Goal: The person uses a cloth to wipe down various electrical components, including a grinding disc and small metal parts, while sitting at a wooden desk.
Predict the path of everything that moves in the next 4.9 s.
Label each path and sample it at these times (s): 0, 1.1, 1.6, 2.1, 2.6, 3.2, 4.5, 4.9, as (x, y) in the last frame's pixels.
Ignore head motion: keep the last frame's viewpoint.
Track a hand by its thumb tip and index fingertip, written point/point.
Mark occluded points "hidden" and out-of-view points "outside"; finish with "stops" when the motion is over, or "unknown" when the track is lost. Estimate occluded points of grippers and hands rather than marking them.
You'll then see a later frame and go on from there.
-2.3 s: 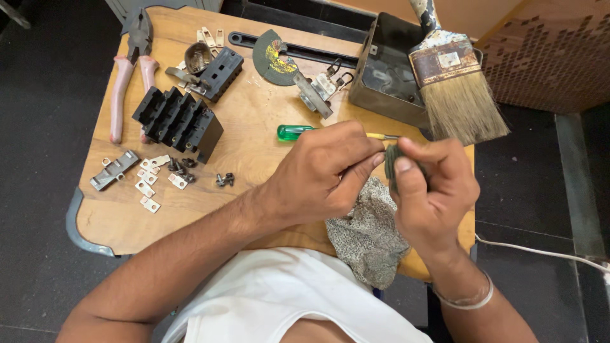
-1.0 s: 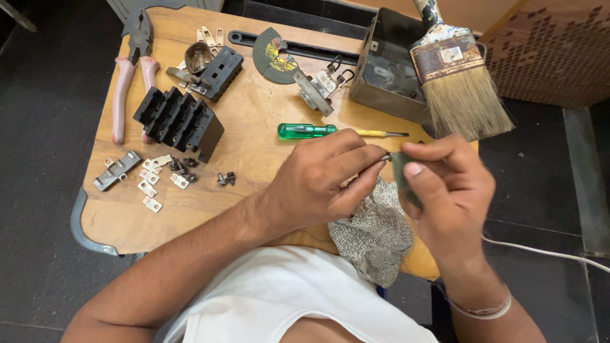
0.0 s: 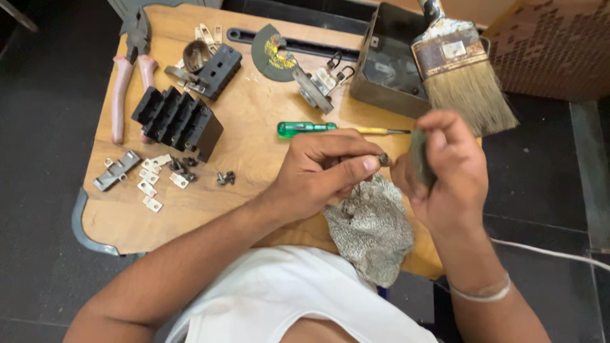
small dark green grinding disc fragment: (420, 157) (388, 158) (394, 163) (391, 171) (387, 157) (387, 163) (387, 162) (391, 150)
small metal screw: (383, 160) (384, 168) (384, 165) (385, 163) (381, 154) hidden (382, 147) (384, 149)
left hand: (372, 168)/(382, 164) (378, 164)/(380, 166) (380, 163)/(381, 162) (381, 159)/(384, 159) (378, 154)/(384, 163) (379, 155)/(381, 153) (380, 148)/(383, 160) (380, 153)/(382, 166)
right hand: (438, 140)/(424, 127) (403, 150)/(406, 149) (406, 149)/(412, 152) (399, 149)/(399, 156) (404, 145)/(405, 143) (401, 149)/(408, 152) (403, 142)/(411, 142) (409, 139)/(411, 141)

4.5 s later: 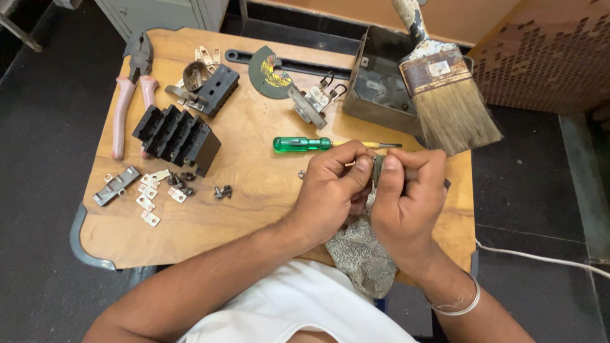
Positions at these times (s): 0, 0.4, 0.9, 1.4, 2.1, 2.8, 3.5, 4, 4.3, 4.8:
small dark green grinding disc fragment: (377, 171) (381, 160) (383, 165) (405, 153) (392, 174) (409, 178) (387, 163) (389, 161) (394, 164) (390, 169)
small metal screw: (373, 157) (375, 160) (376, 161) (387, 179) (376, 168) (378, 164) hidden hidden hidden hidden
left hand: (371, 158)/(375, 170) (371, 163)/(374, 175) (372, 160)/(371, 169) (375, 172)/(371, 189) (364, 157)/(358, 186) (366, 154)/(359, 183) (363, 153)/(362, 178) stops
right hand: (392, 153)/(400, 152) (397, 150)/(400, 152) (393, 154)/(396, 155) (414, 130)/(412, 134) (404, 163)/(408, 152) (396, 162)/(412, 152) (395, 152)/(400, 148) (391, 150)/(397, 148) (386, 146)/(394, 143) (390, 154)/(396, 150)

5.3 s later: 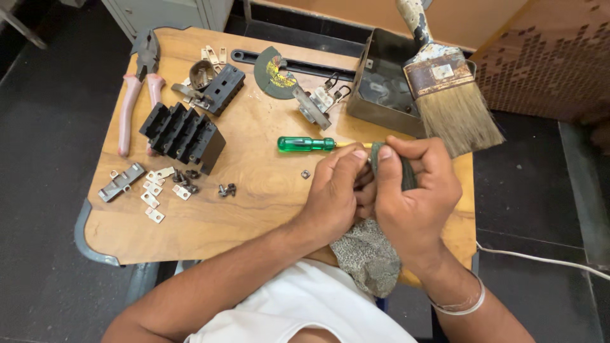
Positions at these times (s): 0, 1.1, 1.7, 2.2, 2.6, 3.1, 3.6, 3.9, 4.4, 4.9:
small dark green grinding disc fragment: (393, 166) (305, 130) stops
large broken grinding disc with yellow label: (273, 75) (268, 68) (328, 51) (388, 150) (397, 159) (400, 159) (396, 160) (398, 155) (399, 160) (392, 172)
small metal screw: hidden (277, 97) (285, 105) (352, 141) (358, 149) (361, 159) (363, 158) (365, 158) hidden hidden
left hand: (361, 150)/(362, 171) (264, 99)/(280, 119) (275, 106)/(287, 126) (339, 134)/(352, 146) (347, 139)/(362, 159) (351, 148)/(354, 169) (356, 143)/(357, 167) (362, 146)/(362, 167) (364, 139)/(367, 161) (364, 132)/(370, 153)
right hand: (389, 149)/(395, 149) (269, 73)/(282, 50) (324, 46)/(328, 32) (380, 150)/(396, 112) (399, 148)/(404, 121) (398, 149)/(407, 116) (396, 147)/(402, 115) (402, 140)/(406, 112) (404, 144)/(409, 115) (398, 156)/(399, 128)

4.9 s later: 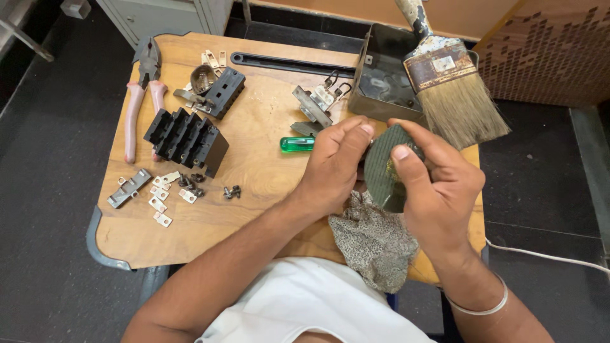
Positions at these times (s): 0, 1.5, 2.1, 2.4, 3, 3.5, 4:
large broken grinding disc with yellow label: (391, 168) (380, 172) (372, 182) (381, 176) (373, 182) stops
left hand: (364, 127)/(371, 148) (364, 133)/(358, 159) (361, 131)/(359, 157) (364, 136)/(363, 160) (369, 134)/(363, 161) (363, 131)/(365, 151) (365, 135)/(365, 155)
right hand: (399, 150)/(398, 122) (388, 137)/(390, 152) (378, 149)/(382, 167) (388, 139)/(388, 158) (385, 146)/(388, 165) stops

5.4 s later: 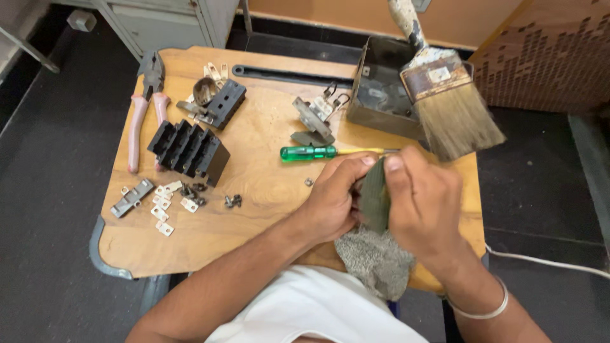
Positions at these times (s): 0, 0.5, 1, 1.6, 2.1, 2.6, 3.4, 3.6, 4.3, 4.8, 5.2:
large broken grinding disc with yellow label: (375, 195) (366, 194) (364, 199) (380, 193) (379, 188) (375, 191) (382, 184) (384, 191) (391, 192) (382, 204) (417, 158)
small metal screw: hidden hidden hidden (369, 170) (368, 170) (373, 170) hidden hidden hidden hidden (381, 165)
left hand: (368, 155)/(375, 173) (366, 157)/(355, 182) (364, 157)/(362, 178) (366, 156)/(356, 179) (365, 156)/(354, 180) (368, 157)/(354, 184) (369, 167)/(376, 189) (374, 166)/(379, 190) (375, 169)/(379, 194) (373, 162)/(372, 188) (369, 156)/(378, 175)
right hand: (394, 156)/(397, 177) (387, 158)/(394, 176) (387, 161)/(395, 181) (403, 154)/(409, 179) (405, 147)/(411, 173) (399, 151)/(410, 177) (409, 141)/(415, 171) (408, 149)/(418, 178) (408, 155)/(414, 179) (405, 160)/(414, 186) (445, 126)/(429, 148)

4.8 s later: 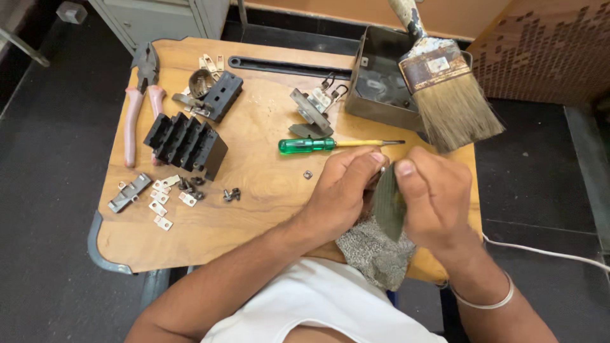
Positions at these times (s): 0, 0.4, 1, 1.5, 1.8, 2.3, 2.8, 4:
large broken grinding disc with yellow label: (389, 201) (426, 154) (329, 97) (266, 82) (257, 85) stops
small metal screw: hidden (385, 159) hidden hidden hidden (310, 156) (304, 165) hidden
gray speckled cloth: (376, 250) (376, 250) (376, 250) (376, 250) (376, 250) (376, 250) (376, 250) (338, 219)
left hand: (376, 156)/(375, 183) (372, 150)/(381, 170) (325, 86)/(323, 98) (278, 57)/(272, 60) (295, 57)/(293, 51) (297, 156)/(309, 152) (296, 167)/(305, 159) (325, 179)/(328, 175)
right hand: (410, 155)/(418, 181) (452, 119)/(434, 142) (395, 137)/(390, 133) (359, 188)/(363, 177) (363, 166)/(366, 159) (318, 187)/(308, 172) (331, 178)/(322, 152) (345, 173)/(350, 175)

